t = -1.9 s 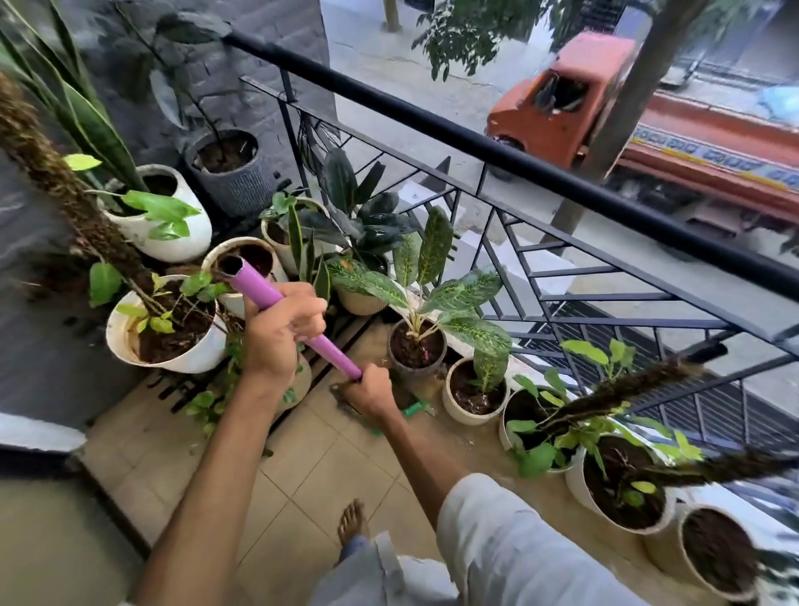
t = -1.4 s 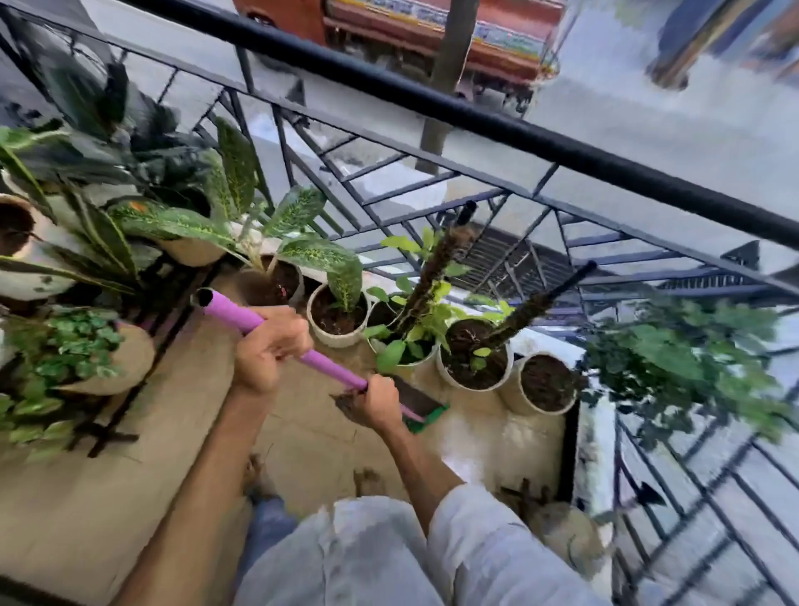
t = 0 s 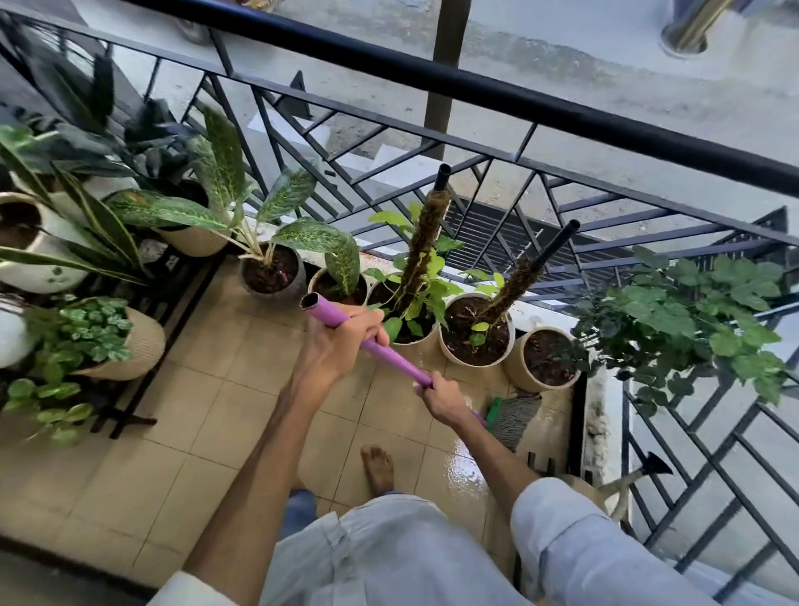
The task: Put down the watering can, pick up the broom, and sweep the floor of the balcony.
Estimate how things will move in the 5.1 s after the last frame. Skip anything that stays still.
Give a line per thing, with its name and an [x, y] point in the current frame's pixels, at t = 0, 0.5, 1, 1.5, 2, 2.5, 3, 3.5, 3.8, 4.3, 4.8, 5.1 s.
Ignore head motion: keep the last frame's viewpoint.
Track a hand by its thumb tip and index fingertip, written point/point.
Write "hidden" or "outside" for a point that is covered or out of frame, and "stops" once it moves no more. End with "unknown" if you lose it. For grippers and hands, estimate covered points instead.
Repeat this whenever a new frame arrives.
pink-handled mop (broom) with green and gray head: [429, 382] [423, 349] [381, 368] [344, 341] [254, 372] [148, 343] outside outside outside outside [21, 268] [11, 277]
left hand: [374, 311]/[370, 342] [388, 294]/[390, 324] [316, 295]/[322, 319] [275, 286]/[283, 319] [122, 330]/[125, 368] outside outside outside outside outside outside outside
right hand: [421, 384]/[431, 386] [421, 351]/[429, 352] [378, 371]/[386, 372] [348, 342]/[352, 342] [262, 373]/[274, 374] [185, 345]/[201, 348] [44, 388]/[68, 382] outside outside/[9, 402] [44, 412]/[56, 402] [110, 291]/[117, 281] [104, 302]/[115, 291]

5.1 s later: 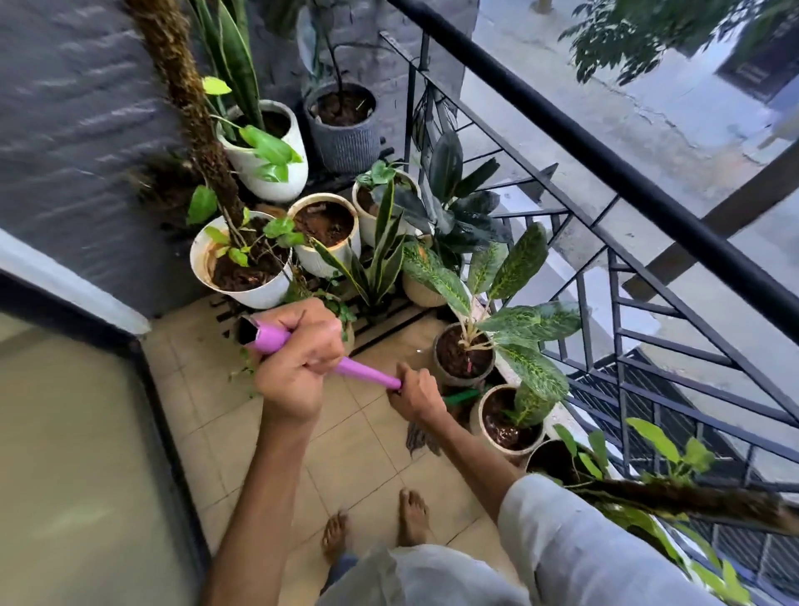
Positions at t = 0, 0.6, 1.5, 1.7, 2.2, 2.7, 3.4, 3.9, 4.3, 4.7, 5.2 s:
pink-handled mop (broom) with green and gray head: [397, 384] [275, 376] [303, 357] [245, 400] [132, 490] [283, 383] [152, 484] outside [318, 594] outside outside
left hand: [336, 325]/[312, 358] [209, 319]/[181, 358] [246, 340]/[226, 375] [172, 392]/[143, 436] outside [177, 400]/[157, 433] outside outside outside outside outside
right hand: [397, 386]/[403, 374] [282, 387]/[288, 379] [325, 346]/[329, 384] [270, 392]/[281, 431] [169, 478]/[188, 465] [310, 369]/[319, 362] [199, 462]/[215, 454] [112, 589]/[138, 574] [341, 535]/[349, 521] outside/[428, 605] outside

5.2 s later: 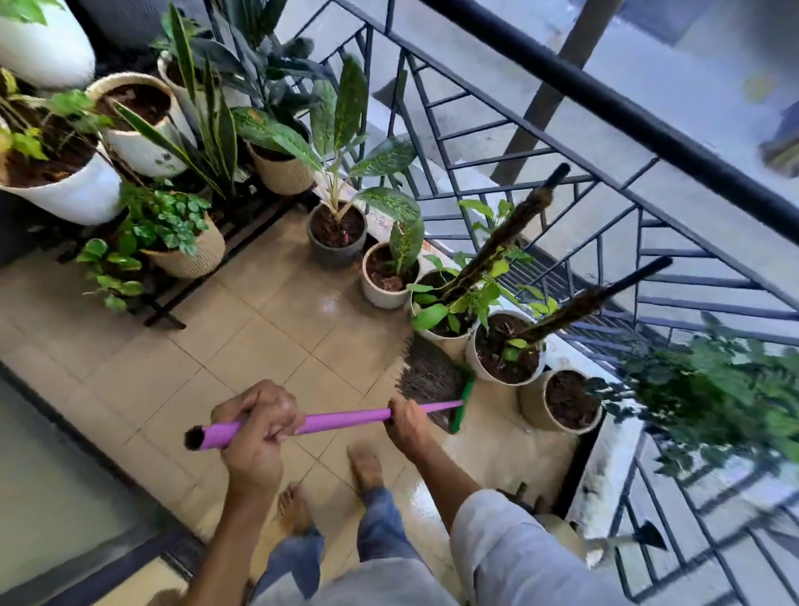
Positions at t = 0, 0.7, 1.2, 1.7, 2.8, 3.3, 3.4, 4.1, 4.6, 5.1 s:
pink-handled mop (broom) with green and gray head: [387, 414] [522, 446] [337, 378] outside [348, 496] [109, 393] [15, 373] [259, 362] [501, 453] [404, 370]
left hand: [284, 402]/[267, 429] [452, 407]/[447, 425] [227, 353]/[213, 378] outside [212, 464]/[182, 495] outside outside [113, 342]/[101, 369] [439, 402]/[430, 419] [312, 291]/[294, 312]
right hand: [395, 410]/[396, 406] [517, 446]/[515, 445] [355, 383]/[358, 378] [69, 312]/[88, 307] [359, 486]/[362, 479] [147, 391]/[154, 385] [92, 374]/[102, 367] [283, 365]/[289, 361] [493, 454]/[497, 453] [396, 374]/[398, 376]

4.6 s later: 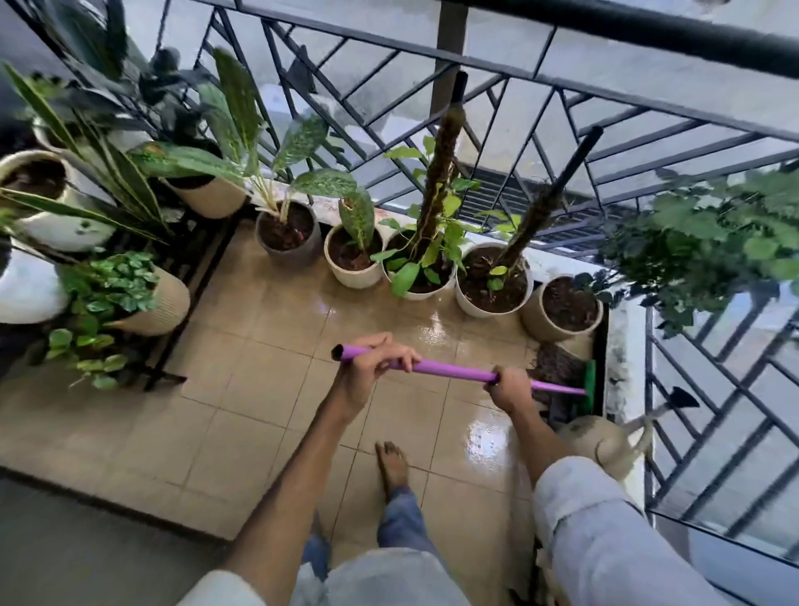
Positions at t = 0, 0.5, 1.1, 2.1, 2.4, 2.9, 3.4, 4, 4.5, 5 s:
pink-handled mop (broom) with green and gray head: [492, 377] [366, 338] outside [365, 494] [359, 513] [65, 419] outside [275, 431] [321, 411] [18, 459]
left hand: [404, 353]/[406, 373] [229, 297]/[212, 324] outside [267, 422]/[255, 442] [257, 439]/[226, 470] outside outside [115, 462]/[92, 500] [180, 420]/[177, 449] outside
right hand: [493, 381]/[497, 379] [371, 344]/[376, 345] [21, 285]/[37, 283] [384, 491]/[386, 487] [379, 504]/[385, 494] [135, 411]/[151, 403] outside [304, 418]/[316, 410] [349, 402]/[355, 401] [92, 437]/[109, 426]

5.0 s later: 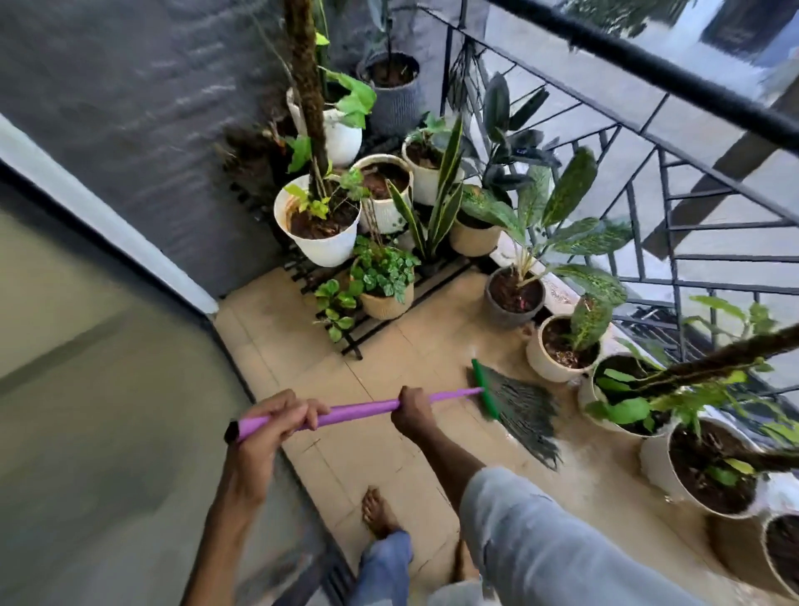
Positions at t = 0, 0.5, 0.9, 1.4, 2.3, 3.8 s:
pink-handled mop (broom) with green and gray head: [397, 405] [313, 378] [445, 432] [629, 560] [311, 411] [108, 153]
left hand: [301, 406]/[311, 430] [196, 387]/[211, 408] [376, 424]/[383, 447] [571, 504]/[568, 524] [193, 425]/[206, 453] outside
right hand: [404, 406]/[408, 402] [332, 377]/[340, 376] [458, 431]/[465, 427] [628, 561]/[635, 567] [338, 407]/[340, 406] [102, 137]/[114, 150]

